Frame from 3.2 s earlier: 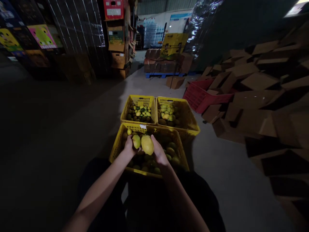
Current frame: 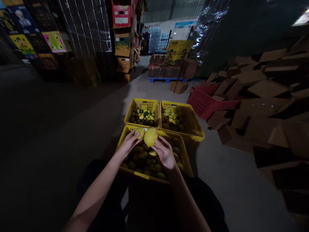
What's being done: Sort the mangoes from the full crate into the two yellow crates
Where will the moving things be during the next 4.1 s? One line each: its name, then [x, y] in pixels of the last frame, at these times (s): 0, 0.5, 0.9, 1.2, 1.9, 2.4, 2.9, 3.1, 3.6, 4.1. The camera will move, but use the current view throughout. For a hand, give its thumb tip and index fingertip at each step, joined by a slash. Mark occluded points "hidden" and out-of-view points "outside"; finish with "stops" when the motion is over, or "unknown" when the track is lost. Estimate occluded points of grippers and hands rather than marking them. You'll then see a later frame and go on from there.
small green-yellow mango: [140, 133] [140, 135] [141, 136] [140, 138] [141, 142] [143, 142] [150, 134] [147, 118] hidden hidden
large yellow mango: [151, 137] [153, 140] [152, 138] [150, 140] [152, 141] [162, 137] [172, 144] [170, 144] [144, 167] hidden
right hand: [156, 141]/[156, 136] [155, 140]/[152, 137] [155, 140]/[155, 137] [157, 138]/[153, 139] [155, 139]/[148, 143] [158, 142]/[166, 132] [173, 139]/[172, 137] [171, 140]/[171, 137] [139, 161]/[139, 162] [176, 123]/[176, 122]

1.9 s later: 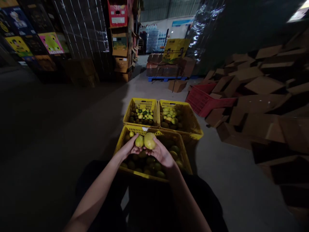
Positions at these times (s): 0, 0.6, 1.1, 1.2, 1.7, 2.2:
small green-yellow mango: [140, 141] [141, 141] [148, 133] [145, 117] hidden hidden
large yellow mango: [150, 140] [160, 136] [170, 142] [168, 143] [143, 167] hidden
left hand: [139, 132]/[145, 144] [148, 148]/[146, 142] [133, 132]/[136, 134] [126, 131]/[129, 131] [135, 137]/[137, 138] [134, 135]/[137, 137]
right hand: [153, 138]/[146, 142] [156, 141]/[164, 130] [171, 137]/[170, 135] [169, 139]/[169, 136] [138, 161]/[138, 162] [174, 122]/[174, 120]

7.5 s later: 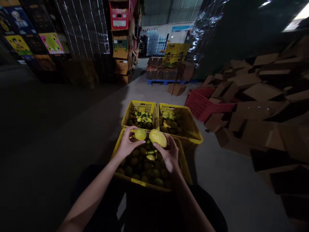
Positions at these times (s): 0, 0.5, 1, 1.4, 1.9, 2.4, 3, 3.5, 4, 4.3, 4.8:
small round yellow mango with green patch: [140, 135] [139, 135] [139, 132] [140, 133] [141, 137] [140, 143] [140, 141] stops
large pale yellow-green mango: [158, 138] [154, 137] [152, 137] [151, 137] [153, 141] [152, 143] [150, 143] [150, 142] stops
left hand: [145, 142]/[137, 130] [142, 143]/[138, 130] [137, 137]/[136, 128] [137, 134]/[138, 130] [139, 135]/[139, 134] [138, 134]/[144, 144] [135, 134]/[143, 147] [136, 135]/[144, 148] [136, 134]/[144, 145] stops
right hand: [154, 143]/[160, 135] [149, 143]/[159, 134] [150, 144]/[156, 133] [157, 138]/[155, 136] [158, 135]/[150, 138] [156, 136]/[151, 140] [152, 136]/[147, 142] [152, 136]/[147, 142] [146, 144]/[149, 141] [146, 146]/[149, 142] [145, 147]/[148, 139]

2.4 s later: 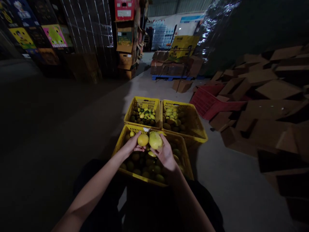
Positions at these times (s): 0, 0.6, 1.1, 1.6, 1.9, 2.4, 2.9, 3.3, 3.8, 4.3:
small round yellow mango with green patch: [143, 140] [143, 138] [143, 138] [142, 137] [141, 137] [141, 138] [139, 131] [142, 133] [142, 133] [140, 130]
large pale yellow-green mango: [155, 140] [153, 140] [153, 139] [153, 137] [153, 137] [152, 137] [154, 136] [154, 136] [155, 134] [153, 133]
left hand: [141, 130]/[146, 141] [138, 131]/[146, 144] [139, 132]/[147, 144] [138, 131]/[147, 141] [138, 130]/[146, 141] [138, 132]/[145, 140] [142, 136]/[140, 125] [144, 139]/[145, 124] [144, 140]/[142, 126] [136, 130]/[139, 126]
right hand: [160, 133]/[154, 137] [156, 133]/[150, 139] [156, 133]/[150, 139] [149, 140]/[152, 138] [149, 143]/[152, 139] [148, 144]/[151, 136] [148, 140]/[156, 130] [148, 140]/[157, 129] [149, 141]/[157, 129] [159, 137]/[159, 132]

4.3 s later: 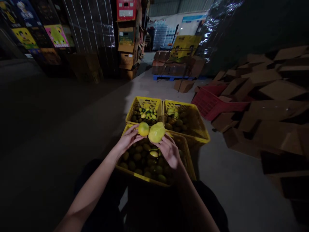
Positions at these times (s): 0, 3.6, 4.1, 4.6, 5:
left hand: [139, 130]/[141, 125] [148, 145]/[149, 144] unknown

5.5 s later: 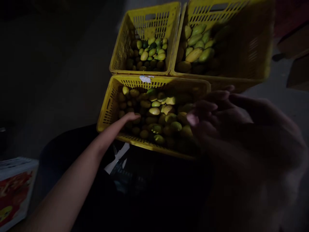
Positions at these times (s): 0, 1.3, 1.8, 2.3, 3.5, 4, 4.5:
large elongated yellow mango: hidden [216, 119] [239, 120] [215, 127] [201, 114] [215, 119] [180, 100]
small green mango: hidden hidden hidden hidden hidden [127, 83] [137, 94]
right hand: [227, 95]/[230, 96] [246, 102]/[225, 105] [271, 104]/[249, 105] [228, 115]/[220, 114] [211, 102]/[203, 102] [218, 113]/[210, 95] [152, 122]/[200, 83]

